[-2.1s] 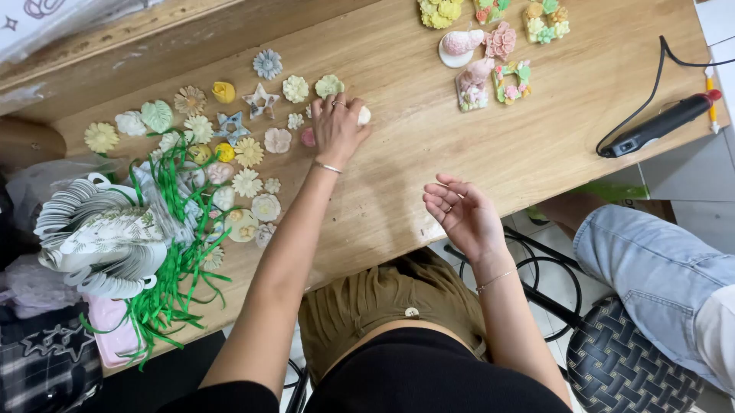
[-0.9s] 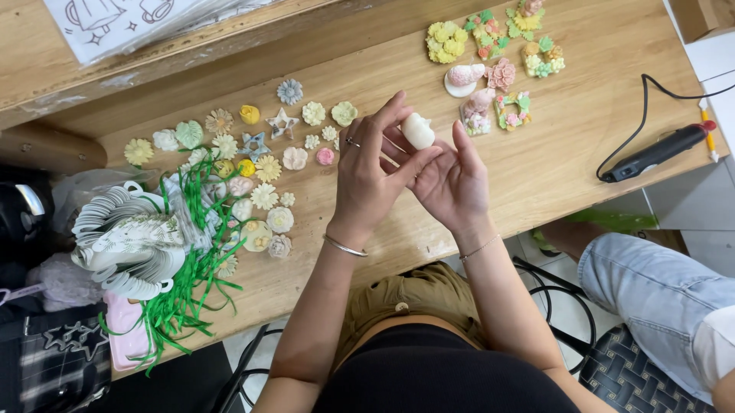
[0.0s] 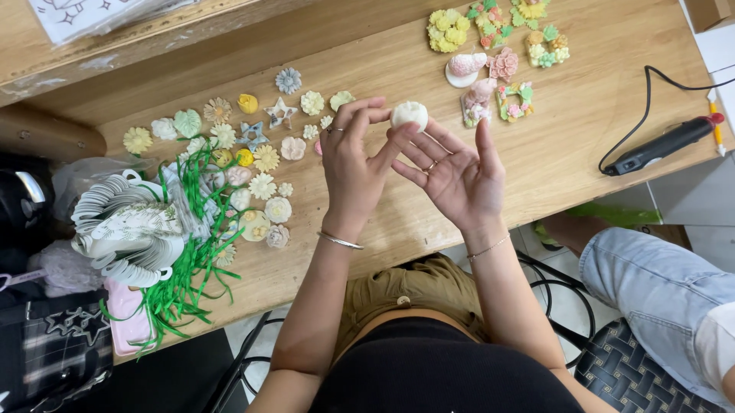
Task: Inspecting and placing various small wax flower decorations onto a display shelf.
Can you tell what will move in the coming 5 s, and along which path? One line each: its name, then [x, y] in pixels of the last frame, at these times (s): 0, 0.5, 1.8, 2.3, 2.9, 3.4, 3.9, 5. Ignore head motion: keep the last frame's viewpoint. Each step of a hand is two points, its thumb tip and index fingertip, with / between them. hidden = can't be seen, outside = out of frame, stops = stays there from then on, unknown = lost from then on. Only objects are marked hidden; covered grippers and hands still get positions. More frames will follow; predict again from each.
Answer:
round white wax flower candle: [409, 117] [421, 122] [409, 141] [424, 146] [396, 122] [361, 108] [384, 120] [396, 127]
left hand: [413, 127]/[389, 119] [435, 151]/[395, 108] [430, 163]/[411, 124] [422, 157]/[415, 117] [413, 143]/[382, 98] [325, 108]/[373, 97] [366, 130]/[386, 105] [423, 160]/[363, 103]
right hand: [488, 122]/[419, 116] [480, 120]/[423, 99] [467, 130]/[418, 112] [461, 130]/[417, 114] [460, 134]/[410, 116] [467, 131]/[431, 109] [463, 146]/[424, 126] [448, 131]/[398, 119]

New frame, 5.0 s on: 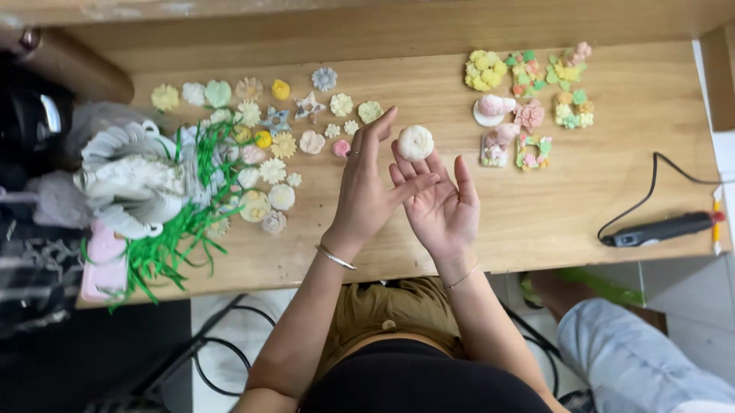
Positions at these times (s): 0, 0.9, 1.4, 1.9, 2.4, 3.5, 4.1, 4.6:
round white wax flower candle: [416, 142] [289, 356] outside outside outside outside outside outside
left hand: [435, 178]/[393, 110] [335, 383]/outside outside outside outside outside outside outside
right hand: [464, 158]/[419, 135] [320, 304]/[289, 349] outside outside outside outside outside outside

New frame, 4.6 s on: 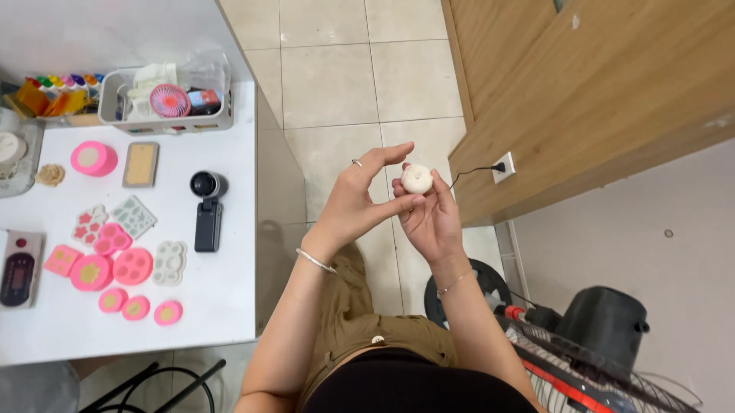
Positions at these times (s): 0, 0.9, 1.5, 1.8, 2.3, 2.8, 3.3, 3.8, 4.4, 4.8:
round white wax flower candle: [417, 179] outside outside outside outside outside outside outside outside outside
left hand: [420, 201]/[410, 143] outside outside outside outside outside outside outside outside outside
right hand: [437, 173]/[408, 166] outside outside outside outside outside outside outside outside outside

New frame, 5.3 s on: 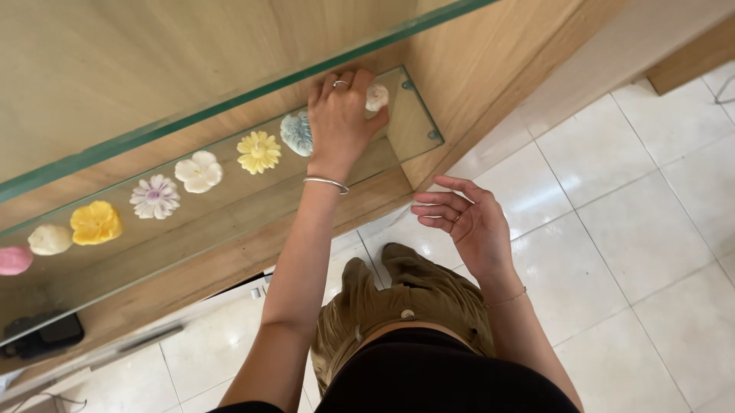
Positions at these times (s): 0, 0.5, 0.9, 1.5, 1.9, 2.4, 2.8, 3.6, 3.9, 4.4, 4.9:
left hand: [383, 109]/[371, 80] [446, 159]/[450, 128] [542, 234]/[562, 215] outside outside outside outside outside outside outside outside
right hand: [478, 188]/[437, 181] [501, 208]/[466, 196] [614, 255]/[593, 237] outside outside outside outside outside outside outside outside

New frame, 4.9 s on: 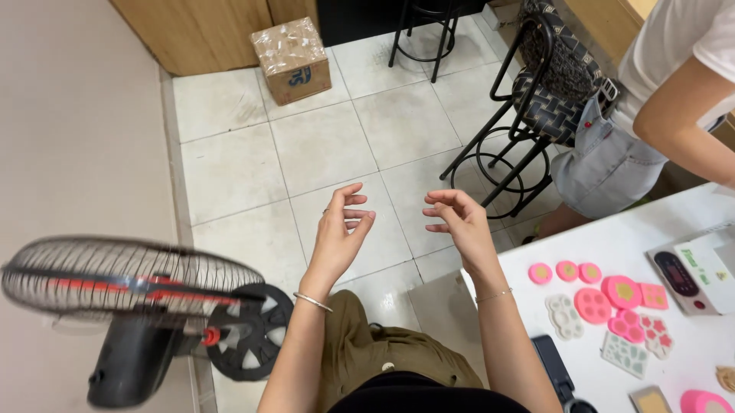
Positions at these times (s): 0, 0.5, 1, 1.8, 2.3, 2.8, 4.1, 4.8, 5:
left hand: [372, 215]/[360, 186] [384, 53]/[378, 28] outside outside outside outside outside outside outside
right hand: [439, 204]/[430, 195] [438, 64]/[433, 61] outside outside outside outside outside outside outside

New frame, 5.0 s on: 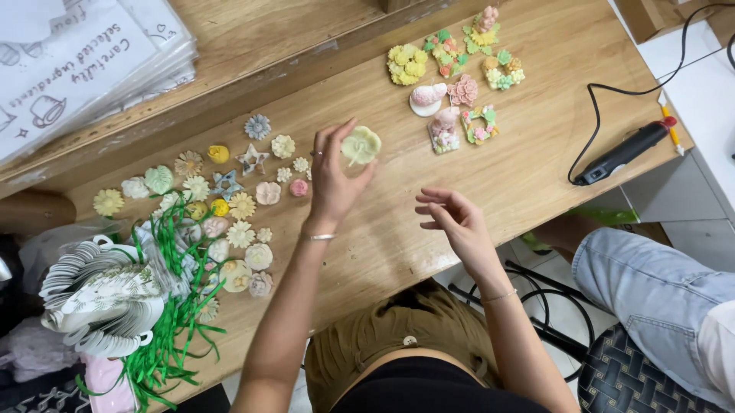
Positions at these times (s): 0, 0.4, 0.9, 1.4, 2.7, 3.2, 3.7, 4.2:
pale green wax flower candle: [361, 146] [396, 171] [401, 194] [413, 205] [416, 184] [404, 189] [399, 200] [410, 207]
left hand: [376, 164]/[356, 123] [414, 197]/[369, 141] [408, 213]/[396, 164] [428, 223]/[398, 158] [435, 214]/[403, 163] [404, 199]/[404, 188] [405, 201]/[401, 195] [418, 207]/[408, 206]
right hand: [433, 205]/[424, 190] [444, 175]/[416, 139] [407, 195]/[411, 179] [443, 172]/[415, 166] [461, 166]/[413, 146] [456, 171]/[407, 153] [431, 180]/[393, 159] [435, 175]/[393, 154]

